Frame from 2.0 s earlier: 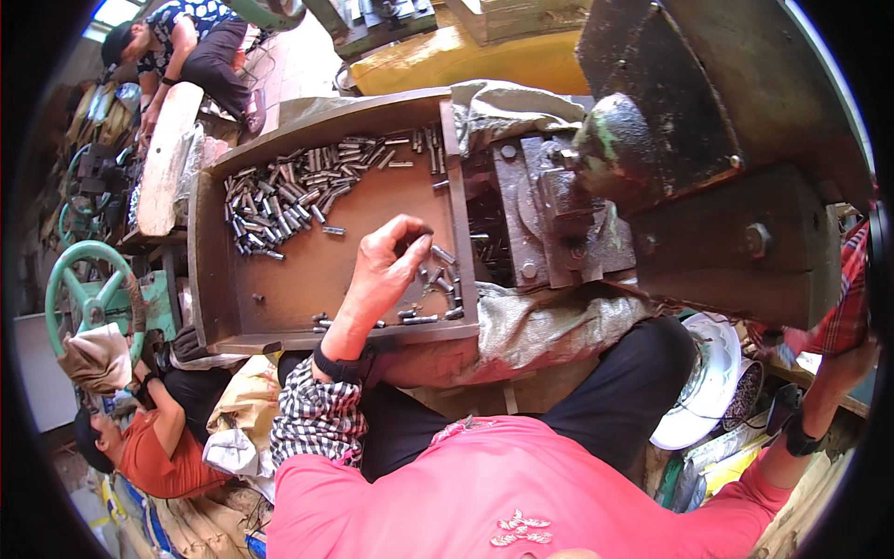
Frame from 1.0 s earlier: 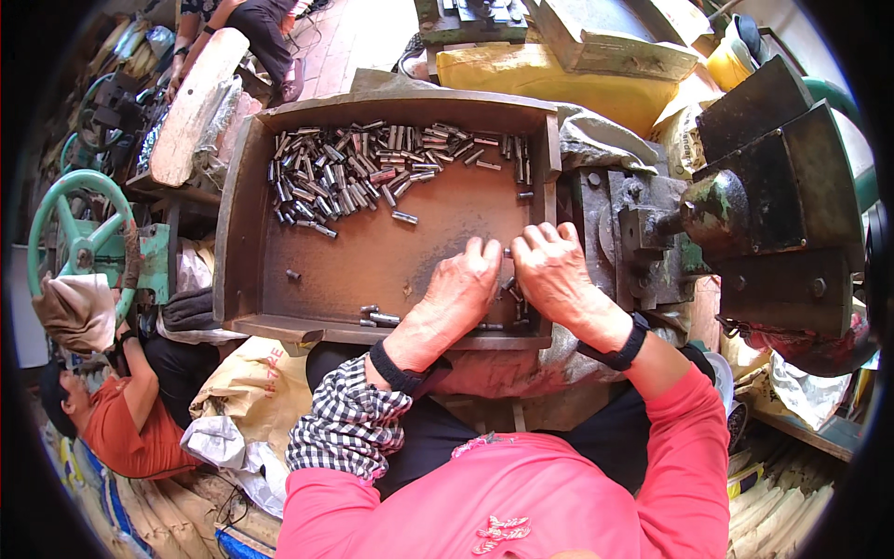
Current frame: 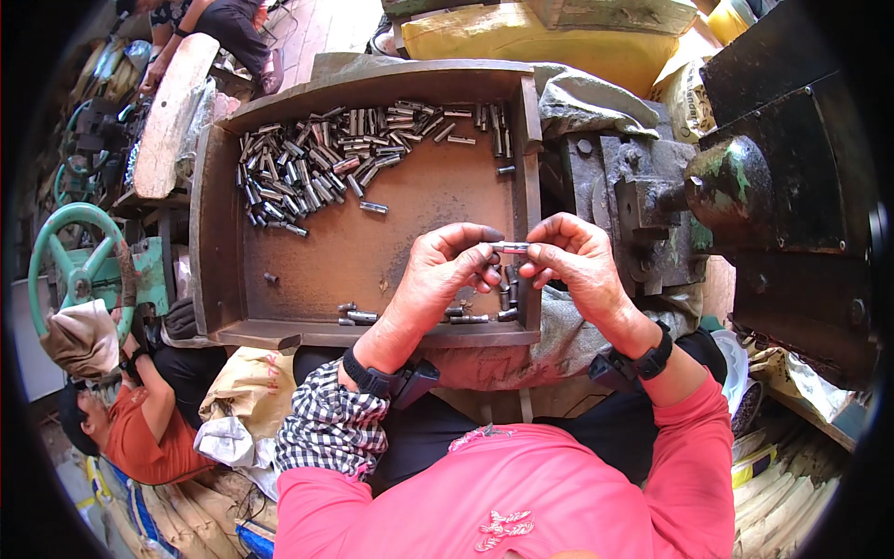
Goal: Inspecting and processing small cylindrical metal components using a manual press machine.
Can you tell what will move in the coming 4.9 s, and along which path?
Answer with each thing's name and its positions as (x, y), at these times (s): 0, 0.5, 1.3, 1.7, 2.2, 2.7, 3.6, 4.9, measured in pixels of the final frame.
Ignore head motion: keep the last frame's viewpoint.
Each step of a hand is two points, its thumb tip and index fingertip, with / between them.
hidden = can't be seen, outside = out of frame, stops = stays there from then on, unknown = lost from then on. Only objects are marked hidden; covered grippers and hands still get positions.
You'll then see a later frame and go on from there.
small metal sleeve: (515, 247) (518, 255) (518, 259) (520, 252) (518, 252) (522, 300) (440, 244) (482, 235)
small metal sleeve: hidden hidden hidden hidden hidden hidden (466, 150) (526, 239)
left hand: (487, 249)/(496, 238) (497, 258)/(505, 246) (498, 262)/(501, 254) (484, 247)/(487, 239) (489, 251)/(495, 243) (515, 303)/(519, 290) (439, 243)/(444, 231) (506, 249)/(510, 240)
right hand: (536, 246)/(533, 242) (541, 247)/(540, 245) (535, 264)/(535, 257) (541, 249)/(540, 249) (542, 248)/(537, 247) (538, 284)/(530, 270) (478, 152)/(481, 145) (546, 226)/(542, 233)

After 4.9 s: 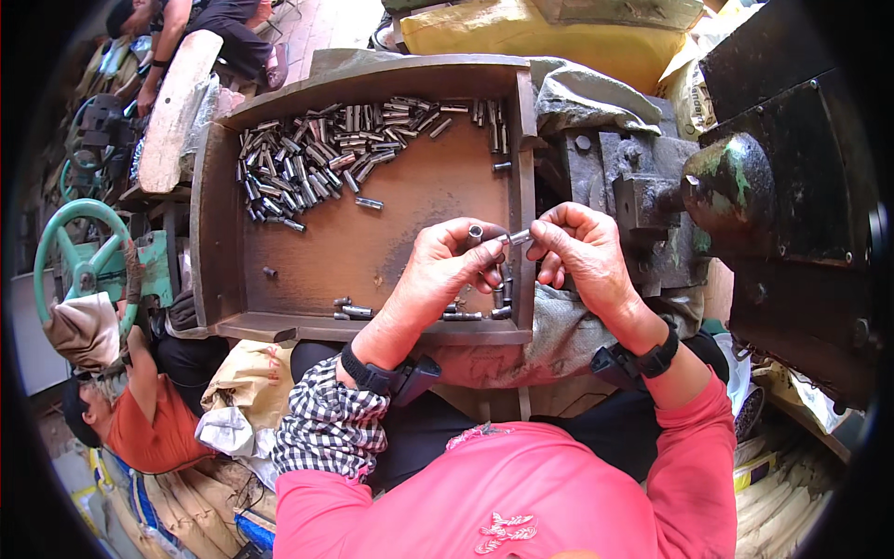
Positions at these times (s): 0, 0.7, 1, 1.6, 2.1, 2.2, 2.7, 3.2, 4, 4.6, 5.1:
small metal sleeve: (475, 233) (480, 238) (489, 250) (479, 245) (471, 244) (469, 243) (460, 241) (461, 239) (436, 225) (447, 231) (451, 234)
small metal sleeve: (520, 238) (518, 241) (510, 245) hidden hidden hidden hidden hidden hidden (460, 232) (467, 233)
small metal sleeve: hidden hidden hidden hidden hidden hidden hidden (499, 237) (511, 255) (510, 244) (507, 241)
left hand: (498, 247)/(504, 238) (502, 250)/(506, 242) (499, 260)/(507, 231) (489, 258)/(481, 248) (489, 267)/(476, 257) (490, 267)/(477, 256) (474, 259)/(472, 256) (475, 250)/(477, 244) (464, 231)/(466, 227) (474, 237)/(480, 232) (481, 241)/(485, 229)
right hand: (540, 225)/(537, 232) (539, 225)/(537, 245) (534, 233)/(534, 253) (537, 225)/(535, 231) (533, 227)/(534, 228) (531, 205)/(534, 199) (494, 147)/(496, 142) (504, 252)/(511, 252) (520, 261)/(524, 277) (527, 242)/(519, 243) (531, 235)/(523, 238)

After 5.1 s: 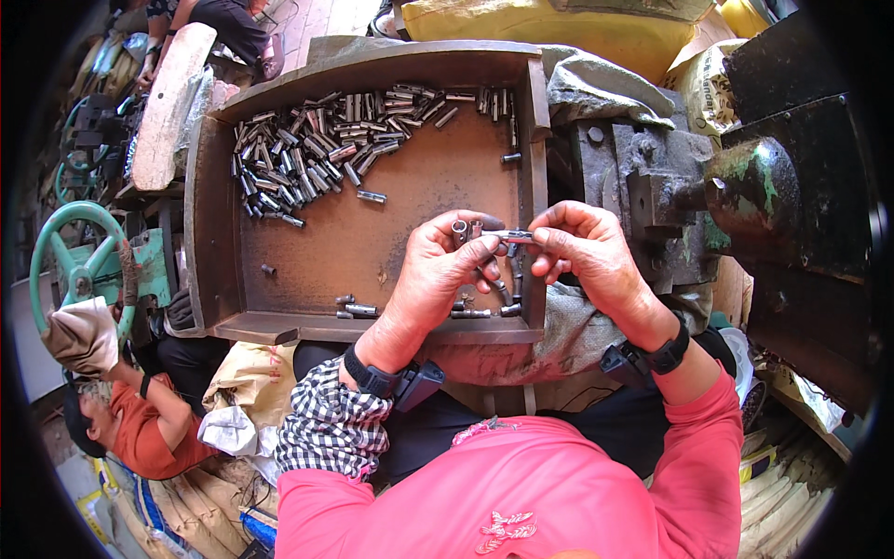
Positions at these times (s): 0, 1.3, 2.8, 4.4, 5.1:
small metal sleeve: (460, 229) (476, 236) (461, 248) (600, 179) (595, 182)
small metal sleeve: (476, 228) (487, 234) (476, 245) hidden (584, 189)
small metal sleeve: (518, 236) (528, 230) (522, 260) (624, 196) hidden
small metal pin: (493, 235) (508, 230) (503, 257) hidden hidden
left hand: (492, 237)/(495, 224) (491, 242)/(502, 230) (497, 258)/(502, 246) (623, 197)/(619, 191) (598, 206)/(591, 193)
right hand: (544, 230)/(534, 234) (552, 223)/(549, 223) (550, 270)/(557, 246) unknown

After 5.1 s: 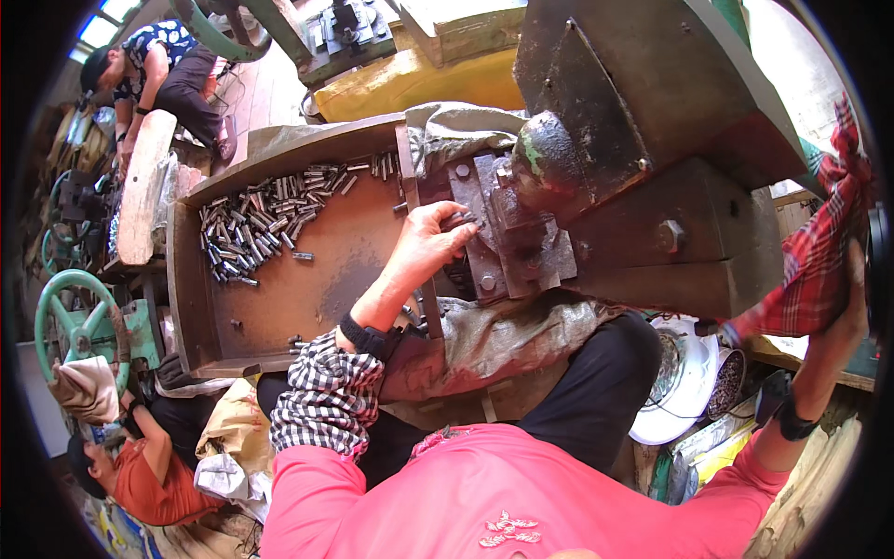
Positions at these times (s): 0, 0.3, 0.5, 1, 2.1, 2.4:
green press handwheel with red plaid cloth: (824, 196) (824, 193) (826, 200) (829, 204) (830, 229) (832, 232)
small metal sleeve: (465, 210) (464, 211) (462, 212) (473, 215) (487, 219) (498, 218)
small metal sleeve: (462, 218) (486, 220) (487, 217) (492, 216) hidden hidden
left hand: (476, 229)/(472, 220) (478, 227)/(488, 213) (476, 219)/(484, 210) (486, 217)/(490, 209) (478, 222)/(485, 208) (493, 219)/(494, 212)
right hand: (852, 264)/(846, 230) (855, 291)/(853, 259) (855, 298)/(854, 267) (853, 305)/(855, 274) (864, 312)/(866, 280) (855, 252)/(845, 201)

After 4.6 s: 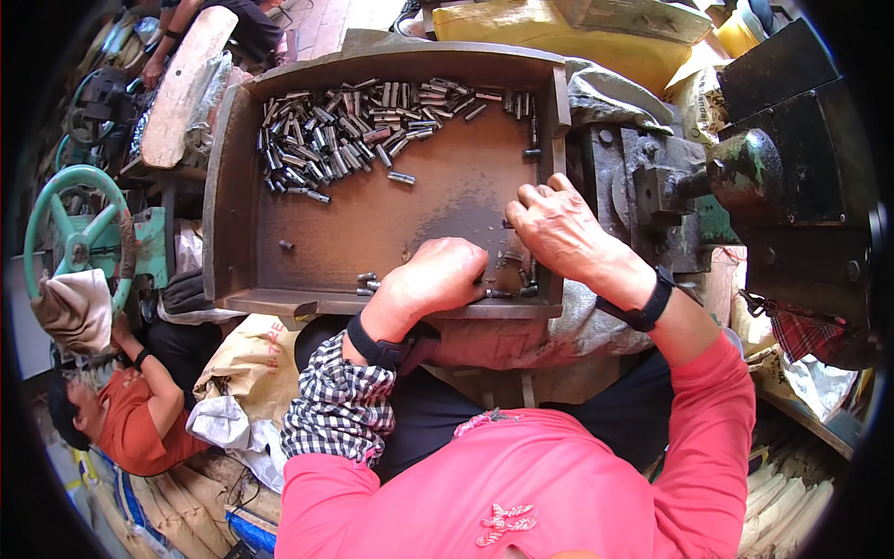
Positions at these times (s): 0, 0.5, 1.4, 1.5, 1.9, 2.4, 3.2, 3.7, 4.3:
small metal sleeve: (508, 224) (535, 250) (535, 244) (536, 249) (534, 279) hidden hidden (491, 241) (483, 230)
left hand: (478, 283)/(469, 275) (509, 257)/(501, 254) (517, 240)/(524, 238) (520, 249)/(527, 245) (536, 301)/(547, 277) (495, 293)/(486, 271) (480, 282)/(477, 268) (516, 246)/(509, 251) (508, 236)/(506, 230)
right hand: (529, 228)/(527, 220) (545, 256)/(546, 256) (554, 245)/(551, 245) (555, 250)/(553, 245) (538, 283)/(523, 251) (524, 138)/(522, 131) (522, 154)/(515, 144) (543, 234)/(536, 222) (550, 223)/(545, 226)

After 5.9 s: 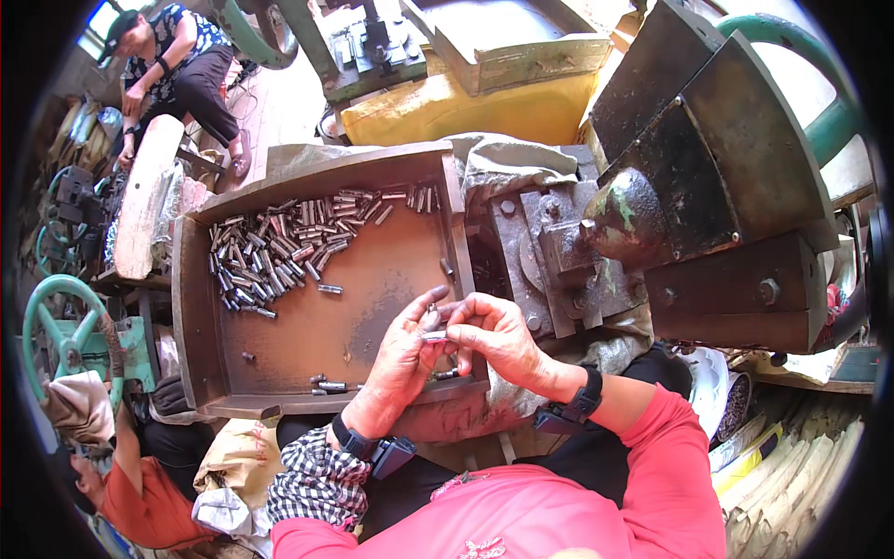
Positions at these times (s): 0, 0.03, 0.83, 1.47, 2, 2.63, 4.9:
green press handwheel with red plaid cloth: (827, 140) (827, 140) (827, 140) (827, 140) (801, 187) (829, 208) hidden
small metal sleeve: (432, 320) (432, 318) hidden hidden (490, 236) (511, 245) hidden
small metal sleeve: (436, 337) (436, 335) (450, 316) (516, 281) (519, 240) (537, 255) hidden
left hand: (433, 312)/(441, 287) (436, 312)/(442, 288) (437, 315)/(444, 309) (503, 288)/(502, 280) (510, 245)/(505, 241) (533, 257)/(531, 250) (426, 309)/(424, 297)
right hand: (454, 331)/(453, 327) (453, 332)/(455, 329) (458, 309)/(460, 310) (818, 373)/(827, 342) (805, 308)/(823, 279) (871, 279)/(868, 254) unknown

